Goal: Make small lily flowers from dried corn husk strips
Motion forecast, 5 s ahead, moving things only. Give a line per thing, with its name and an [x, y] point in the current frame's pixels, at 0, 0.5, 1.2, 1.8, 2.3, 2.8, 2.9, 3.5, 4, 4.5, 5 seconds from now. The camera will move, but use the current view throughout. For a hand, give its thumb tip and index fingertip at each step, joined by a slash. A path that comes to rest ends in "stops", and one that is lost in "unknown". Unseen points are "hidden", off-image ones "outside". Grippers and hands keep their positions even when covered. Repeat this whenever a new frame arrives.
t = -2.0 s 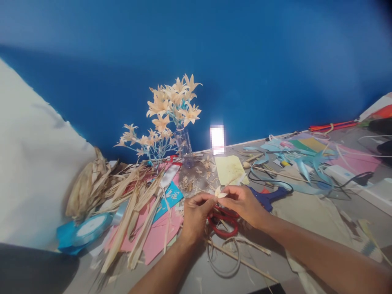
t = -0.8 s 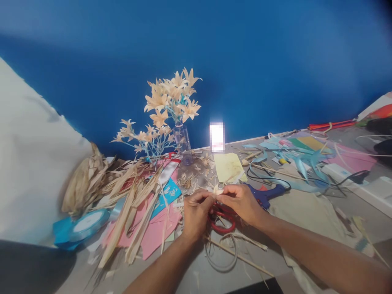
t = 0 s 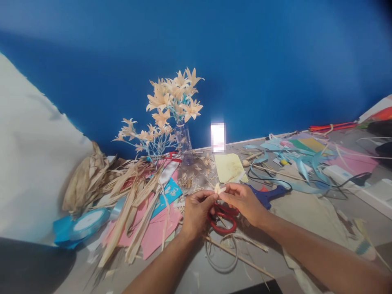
left hand: [219, 194]/[218, 197] [221, 196]/[219, 196] [221, 198]/[219, 203] [222, 201]/[221, 206] [220, 195]/[222, 200] [222, 201]/[221, 203] [221, 199]/[219, 203] [220, 195]/[217, 199] [221, 198]/[218, 204] [222, 198]/[220, 204] [218, 194]/[214, 199]
right hand: [219, 194]/[223, 199] [222, 191]/[226, 198] [220, 197]/[221, 192] [225, 201]/[220, 183] [227, 195]/[225, 178] [225, 199]/[220, 184] [225, 198]/[219, 184] [227, 190]/[225, 191] [227, 195]/[223, 197] [228, 194]/[224, 194] [230, 185]/[227, 188]

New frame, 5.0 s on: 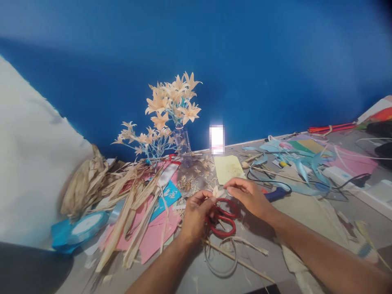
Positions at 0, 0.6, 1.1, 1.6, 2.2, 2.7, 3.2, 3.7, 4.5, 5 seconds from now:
small corn husk lily flower: [217, 193] [221, 195] [223, 198] [224, 198] [227, 195] [225, 196] [214, 188] [213, 188] [204, 181] [198, 177]
left hand: [217, 197]/[213, 202] [221, 200]/[218, 205] [222, 203]/[220, 208] [223, 203]/[220, 208] [227, 206]/[225, 205] [224, 203]/[222, 207] [215, 194]/[211, 197] [211, 194]/[210, 197] [202, 187]/[200, 191] [199, 180]/[196, 188]
right hand: [229, 188]/[226, 191] [223, 197]/[225, 200] [225, 205]/[228, 206] [226, 204]/[228, 205] [227, 199]/[230, 202] [226, 199]/[230, 202] [230, 184]/[229, 187] [261, 149]/[258, 149] [286, 219]/[294, 228] [233, 192]/[235, 198]

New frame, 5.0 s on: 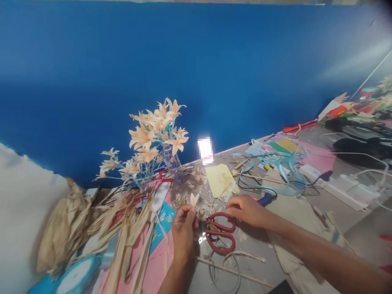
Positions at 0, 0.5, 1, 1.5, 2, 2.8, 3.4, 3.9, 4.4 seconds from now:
small corn husk lily flower: [194, 200] [202, 204] [205, 208] [195, 203] [194, 205] [185, 200] [184, 199] [187, 199] [189, 206]
left hand: [196, 205]/[193, 212] [202, 210]/[201, 214] [206, 213]/[205, 216] [195, 204]/[196, 214] [193, 208]/[191, 213] [187, 204]/[186, 209] [186, 204]/[182, 207] [193, 203]/[191, 205] [194, 211]/[190, 215]
right hand: [228, 208]/[231, 213] [205, 204]/[204, 204] [207, 206]/[210, 212] [209, 163]/[212, 170] [203, 169]/[202, 170] [199, 181]/[203, 186] [207, 181]/[214, 186] [202, 194]/[209, 202] [204, 207]/[208, 209]

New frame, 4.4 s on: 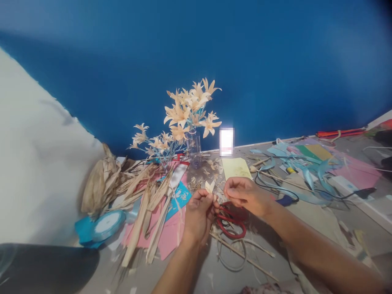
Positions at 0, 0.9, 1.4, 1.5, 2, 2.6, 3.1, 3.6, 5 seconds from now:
small corn husk lily flower: [209, 188] [225, 198] [229, 202] [230, 202] [221, 200] [226, 201] [229, 204] [229, 204] [231, 220]
left hand: [214, 193]/[209, 196] [231, 205]/[224, 209] [230, 207]/[223, 210] [229, 208]/[223, 210] [219, 205]/[215, 208] [229, 208]/[225, 211] [233, 213]/[229, 212] [233, 212]/[228, 215] [237, 228]/[233, 222]
right hand: [227, 192]/[228, 194] [242, 202]/[239, 207] [252, 193]/[243, 201] [255, 190]/[249, 200] [262, 186]/[260, 195] [237, 203]/[236, 208] [238, 206]/[237, 211] [238, 208]/[235, 210] [242, 227]/[240, 230]

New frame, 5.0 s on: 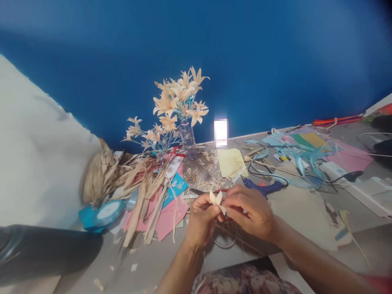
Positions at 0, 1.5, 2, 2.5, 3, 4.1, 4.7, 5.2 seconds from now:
small corn husk lily flower: [217, 201] [225, 199] [219, 193] [217, 186] [218, 187] [227, 189] [222, 182] [226, 179]
blue hot glue gun: [260, 189] [260, 189] [260, 189] [260, 189] [260, 189] [260, 189] [278, 185] [318, 180]
left hand: [221, 208]/[219, 204] [224, 206]/[221, 206] [220, 199]/[217, 203] [219, 192]/[219, 199] [218, 189]/[214, 193] [226, 192]/[222, 196] [222, 185]/[219, 189] [227, 183]/[223, 187]
right hand: [226, 206]/[223, 209] [236, 205]/[235, 209] [234, 199]/[229, 202] [229, 198]/[230, 202] [270, 174]/[279, 181] [289, 177]/[296, 180] [272, 189]/[261, 183] [272, 194]/[269, 184]

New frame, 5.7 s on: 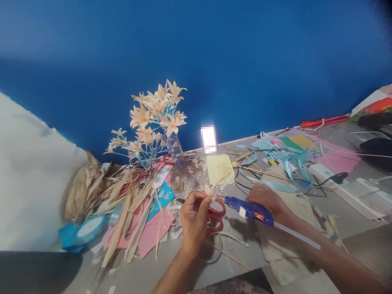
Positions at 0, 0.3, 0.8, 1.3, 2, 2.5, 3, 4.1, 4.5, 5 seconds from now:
small corn husk lily flower: [210, 192] [211, 192] [210, 192] [210, 195] [208, 194] [210, 196] [209, 199] [223, 209] [222, 212] [223, 213]
blue hot glue gun: [251, 211] [253, 212] [249, 212] [253, 211] [246, 199] [235, 208] stops
left hand: [210, 197]/[207, 200] [210, 197]/[209, 201] [210, 198]/[207, 202] [208, 199]/[206, 203] [208, 198]/[206, 203] [211, 202]/[209, 206] [213, 207]/[211, 213] [217, 213]/[213, 211] [218, 213]/[216, 214] [217, 218]/[220, 222]
right hand: [247, 210]/[247, 210] [246, 212]/[247, 210] [247, 211]/[247, 211] [249, 210]/[249, 210] [261, 197]/[251, 190] [222, 205]/[220, 208] [228, 198]/[228, 203] [228, 207]/[233, 213] [225, 213]/[229, 218] [225, 214]/[230, 217]

